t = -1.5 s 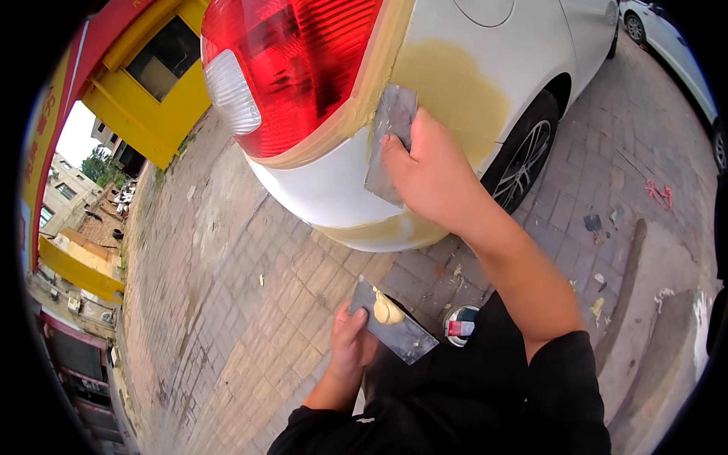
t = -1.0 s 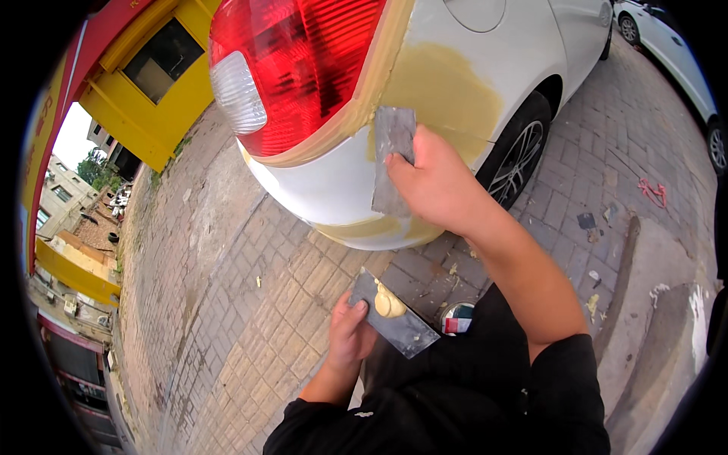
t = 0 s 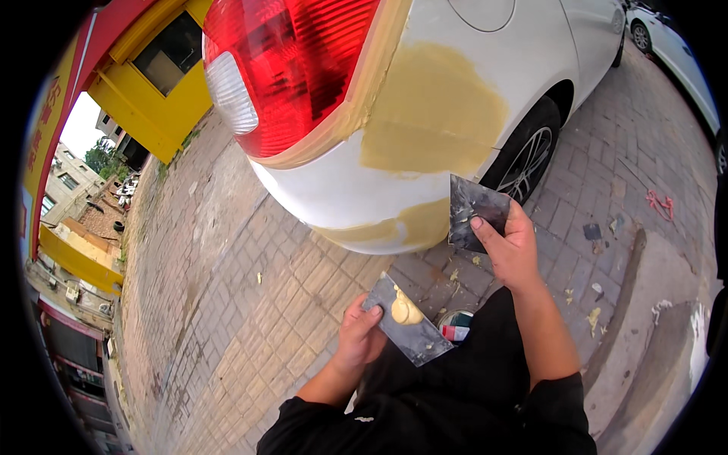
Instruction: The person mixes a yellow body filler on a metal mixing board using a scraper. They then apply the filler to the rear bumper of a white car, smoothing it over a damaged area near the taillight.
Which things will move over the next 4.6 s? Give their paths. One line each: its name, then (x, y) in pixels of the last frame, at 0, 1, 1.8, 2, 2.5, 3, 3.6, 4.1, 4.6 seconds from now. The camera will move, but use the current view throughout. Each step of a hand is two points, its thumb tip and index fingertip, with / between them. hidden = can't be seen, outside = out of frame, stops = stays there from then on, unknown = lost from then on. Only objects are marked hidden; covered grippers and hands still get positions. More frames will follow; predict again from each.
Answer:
metal mixing board with yellow filler: (406, 321) (389, 326) (390, 325) (390, 325) (394, 325) (397, 325) (427, 323) (409, 331) (406, 327)
thin metal scraper: (478, 216) (436, 99) (439, 90) (440, 84) (440, 102) (473, 236) (501, 236) (413, 140) (410, 132)
left hand: (374, 311)/(385, 295) (358, 315)/(368, 300) unknown
right hand: (476, 220)/(474, 197) (457, 114)/(437, 90) (467, 103)/(437, 80) (471, 101)/(441, 78) (468, 117)/(442, 92) (474, 231)/(468, 219) (501, 240)/(500, 227) (441, 161)/(427, 137) (440, 151)/(425, 130)

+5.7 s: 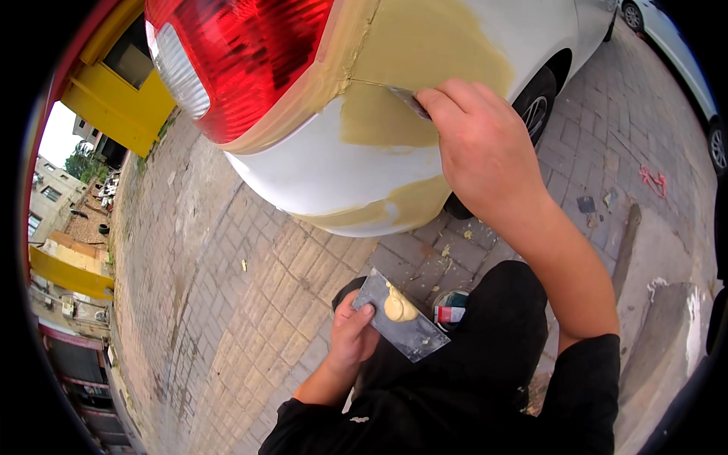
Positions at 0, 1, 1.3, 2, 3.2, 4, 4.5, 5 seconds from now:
metal mixing board with yellow filler: (399, 316) (396, 318) (397, 318) (392, 317) (392, 320) (398, 318) (467, 276) (466, 280)
thin metal scraper: (413, 104) (476, 117) (487, 120) (499, 127) (494, 134) (481, 187) (494, 248) (511, 241)
left hand: (367, 308)/(375, 292) (362, 308)/(373, 289) (364, 308)/(375, 289) (359, 307)/(367, 289) (360, 309)/(369, 291) (367, 306)/(376, 288) (427, 269)/(443, 246) (422, 276)/(437, 254)
right hand: (449, 127)/(434, 108) (499, 137)/(485, 118) (512, 145)/(499, 126) (519, 147)/(510, 132) (504, 144)/(495, 124) (494, 192)/(480, 180) (477, 274)/(486, 240) (516, 249)/(519, 230)

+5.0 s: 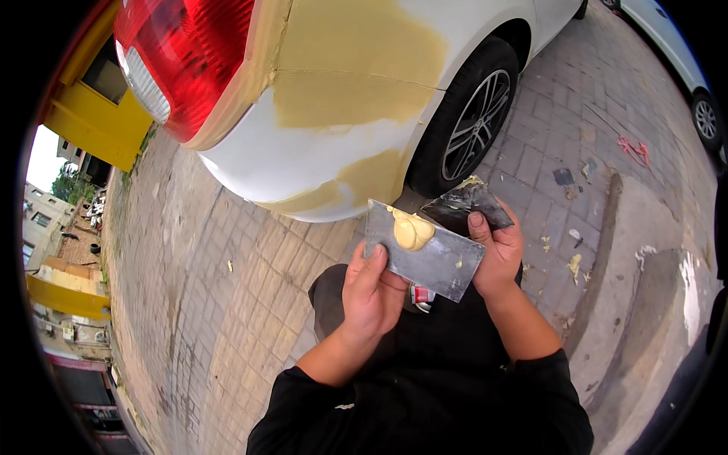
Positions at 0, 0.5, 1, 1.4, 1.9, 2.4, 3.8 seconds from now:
metal mixing board with yellow filler: (421, 250) (403, 279) (385, 284) (373, 287) (396, 284) (482, 290) (493, 316)
thin metal scraper: (465, 208) (458, 110) (433, 97) (445, 101) (495, 172) (490, 226) (498, 243)
left hand: (375, 248)/(389, 227) (362, 273)/(376, 253) (350, 277)/(362, 261) (338, 282)/(348, 264) (358, 275)/(373, 259) (453, 257)/(474, 248) (472, 288)/(485, 286)
right hand: (471, 216)/(473, 197) (474, 126)/(464, 109) (455, 118)/(442, 98) (470, 117)/(456, 100) (501, 157)/(493, 141) (507, 242)/(469, 215) (511, 239)/(484, 220)

